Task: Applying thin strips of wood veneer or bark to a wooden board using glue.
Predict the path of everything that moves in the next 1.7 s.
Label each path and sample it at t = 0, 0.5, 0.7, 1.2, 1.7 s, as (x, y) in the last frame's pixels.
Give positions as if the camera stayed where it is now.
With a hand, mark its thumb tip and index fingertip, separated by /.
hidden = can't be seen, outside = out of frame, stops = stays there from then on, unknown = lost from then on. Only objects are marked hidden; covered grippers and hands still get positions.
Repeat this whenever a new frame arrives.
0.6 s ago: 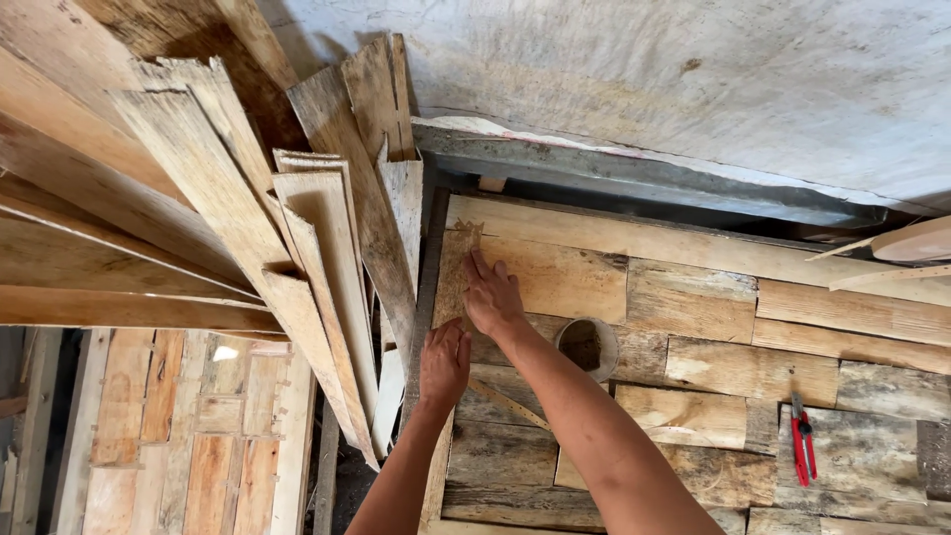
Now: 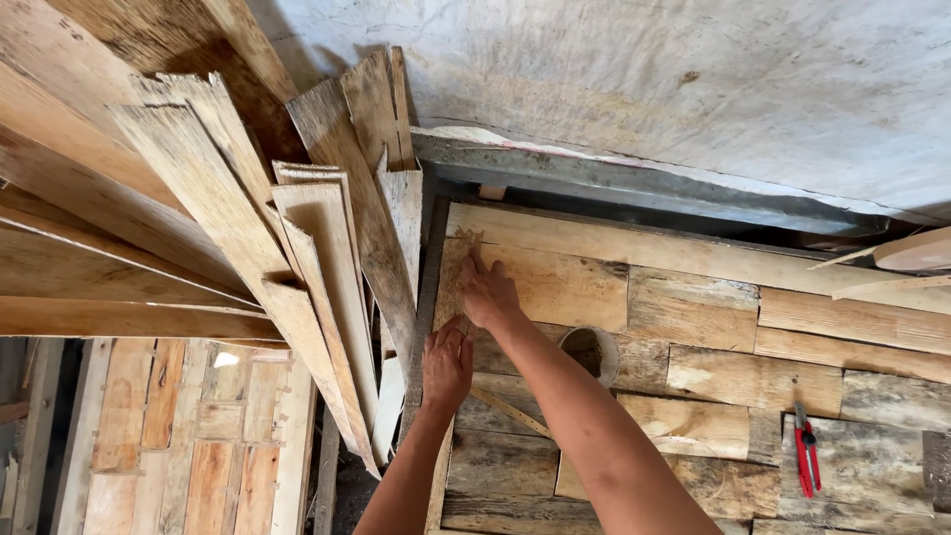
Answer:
left hand: (467, 337)/(464, 337) (466, 336)/(465, 335) (466, 337)/(465, 335) (461, 337)/(462, 335) (515, 403)/(513, 410)
right hand: (466, 294)/(470, 258) (499, 297)/(485, 259) (499, 297)/(486, 257) (502, 301)/(501, 266) (525, 396)/(518, 399)

